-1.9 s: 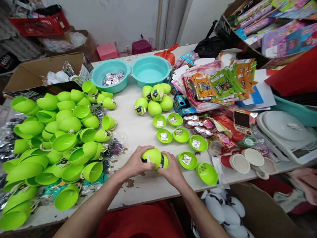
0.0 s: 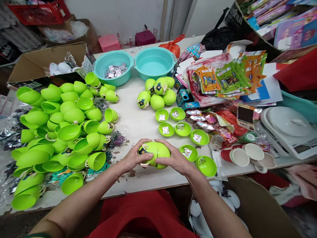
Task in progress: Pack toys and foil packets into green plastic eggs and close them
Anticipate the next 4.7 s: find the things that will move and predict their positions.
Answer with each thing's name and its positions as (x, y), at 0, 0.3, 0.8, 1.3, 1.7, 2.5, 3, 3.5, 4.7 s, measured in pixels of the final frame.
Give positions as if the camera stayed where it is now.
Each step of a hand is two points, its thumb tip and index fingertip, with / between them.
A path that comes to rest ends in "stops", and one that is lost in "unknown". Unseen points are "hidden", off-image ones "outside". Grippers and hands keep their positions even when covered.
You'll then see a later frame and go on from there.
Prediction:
green egg with claw decoration: (155, 155) (153, 155) (154, 157) (153, 158) (154, 156) (153, 159) (153, 159) (145, 111) (146, 110)
dark toy in clear bag: (117, 139) (117, 139) (117, 139) (117, 139) (117, 139) (117, 139) (117, 139) (117, 139) (143, 146)
left hand: (153, 155)/(151, 143) (152, 152)/(151, 143) (153, 151)/(151, 147) (152, 149)/(150, 148) (152, 149)/(151, 145) (149, 148)/(147, 152) (150, 149)/(149, 144) (142, 111)/(136, 111) (139, 140)/(138, 140)
right hand: (155, 160)/(154, 141) (155, 152)/(155, 140) (153, 168)/(155, 145) (153, 166)/(154, 145) (153, 165)/(155, 144) (152, 157)/(154, 147) (148, 173)/(157, 145) (150, 149)/(152, 148) (152, 134)/(148, 139)

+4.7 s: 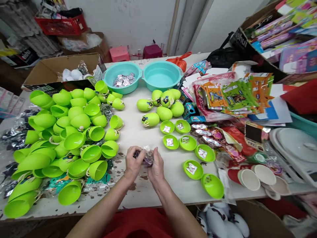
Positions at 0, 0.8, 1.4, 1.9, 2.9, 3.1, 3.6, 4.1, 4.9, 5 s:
green egg top with claw decoration: (112, 135) (112, 135) (112, 135) (112, 135) (112, 135) (112, 135) (114, 133) (150, 160) (158, 178) (158, 176)
green egg bottom half with foil packet: (170, 142) (170, 142) (175, 143) (160, 163) (159, 176) (153, 170) (156, 167) (177, 181) (172, 187) (174, 181)
dark toy in clear bag: (147, 157) (156, 156) (175, 142) (159, 161) (154, 165) (153, 167) (157, 164) (179, 177) (172, 184) (171, 180)
left hand: (143, 151)/(142, 151) (164, 154)/(156, 140) (175, 137)/(175, 136) (161, 150)/(160, 149) (174, 188)/(170, 180) (159, 162)/(163, 160) (122, 122)/(119, 122) (150, 148)/(150, 150) (166, 188)/(167, 173) (166, 180)/(164, 169)
right hand: (157, 147)/(152, 151) (154, 166)/(154, 159) (167, 163)/(175, 156) (157, 169)/(161, 153) (152, 186)/(149, 161) (143, 180)/(142, 163) (152, 170)/(155, 158) (175, 182)/(177, 169) (173, 197)/(168, 172) (174, 197)/(171, 169)

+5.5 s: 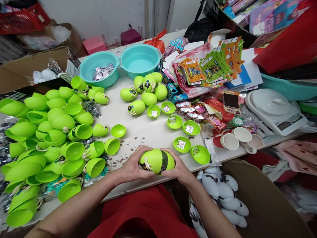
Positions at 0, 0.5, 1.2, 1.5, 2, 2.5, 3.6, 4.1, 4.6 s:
green egg top with claw decoration: (151, 161) (151, 159) (149, 160) (147, 158) (146, 159) (147, 157) (149, 143) (139, 92) (136, 94)
green egg bottom half with foil packet: (168, 161) (165, 160) (162, 164) (160, 161) (159, 161) (161, 158) (158, 145) (142, 89) hidden
green egg bottom half with foil packet: (154, 112) (154, 112) (154, 112) (154, 112) (154, 112) (154, 112) (154, 112) (154, 113) (148, 138)
left hand: (154, 175)/(154, 151) (154, 171)/(155, 148) (154, 164)/(155, 149) (154, 160)/(153, 147) (151, 161)/(151, 148) (151, 148)/(148, 146) (152, 148)/(152, 133) (140, 96)/(134, 88) (104, 115)/(103, 112)
right hand: (162, 175)/(160, 151) (157, 166)/(156, 148) (155, 163)/(152, 152) (156, 156)/(151, 150) (153, 156)/(150, 150) (153, 163)/(156, 146) (160, 138)/(152, 139) (151, 119)/(151, 117) (145, 144)/(146, 145)

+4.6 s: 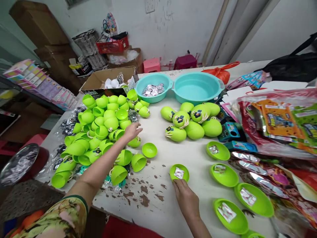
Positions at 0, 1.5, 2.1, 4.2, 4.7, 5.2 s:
green egg bottom half with foil packet: (179, 174) (162, 170) stops
green egg bottom half with foil packet: (224, 175) (225, 173) (176, 197) (162, 189) stops
green egg bottom half with foil packet: (230, 216) (231, 213) (166, 222) (143, 206) stops
green egg bottom half with foil packet: (254, 235) outside (200, 215) (185, 205) (185, 205) (188, 206)
green egg bottom half: hidden hidden hidden hidden (70, 150) (78, 141)
left hand: (143, 129)/(143, 125) (225, 199)/(225, 183) (165, 208)/(169, 209) (119, 198)/(119, 199) (71, 161)/(79, 151) (75, 141)/(79, 135)
right hand: (175, 181)/(174, 181) outside (213, 221)/(208, 210) unknown

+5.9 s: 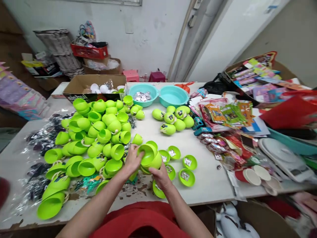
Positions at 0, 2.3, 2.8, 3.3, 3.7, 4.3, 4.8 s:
green egg bottom half: (150, 156) hidden (205, 171) stops
green egg bottom half: (146, 155) hidden hidden (150, 172) stops
bunch of silver foil packets: hidden (145, 95) (144, 98) (159, 119) (166, 156) (167, 160) (163, 184)
left hand: (141, 151)/(143, 148) (149, 101)/(144, 93) (148, 97)/(146, 98) (163, 118)/(157, 117) (166, 160)/(167, 155) (164, 150)/(161, 152) (156, 172)/(156, 173)

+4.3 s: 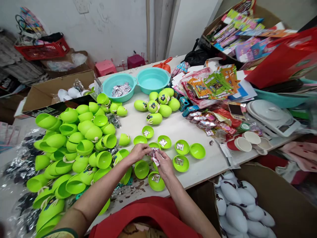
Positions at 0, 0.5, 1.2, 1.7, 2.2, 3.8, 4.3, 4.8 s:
bunch of silver foil packets: (155, 156) (154, 183) (178, 190) (192, 168) (128, 108) hidden hidden hidden
teal toy in clear bag: hidden hidden hidden hidden (114, 188) (120, 185) (109, 186) (123, 175)
left hand: (150, 146)/(148, 149) (146, 171)/(146, 173) (177, 175)/(175, 180) (189, 162)/(185, 161) (127, 102)/(128, 104) (115, 188)/(119, 178) (103, 189)/(112, 175) (121, 164)/(119, 164)
right hand: (155, 151)/(157, 150) (153, 175)/(153, 173) (180, 197)/(179, 186) (188, 165)/(191, 161) (162, 155)/(164, 150) (123, 125)/(125, 123) (110, 181)/(115, 166) (133, 164)/(134, 155)

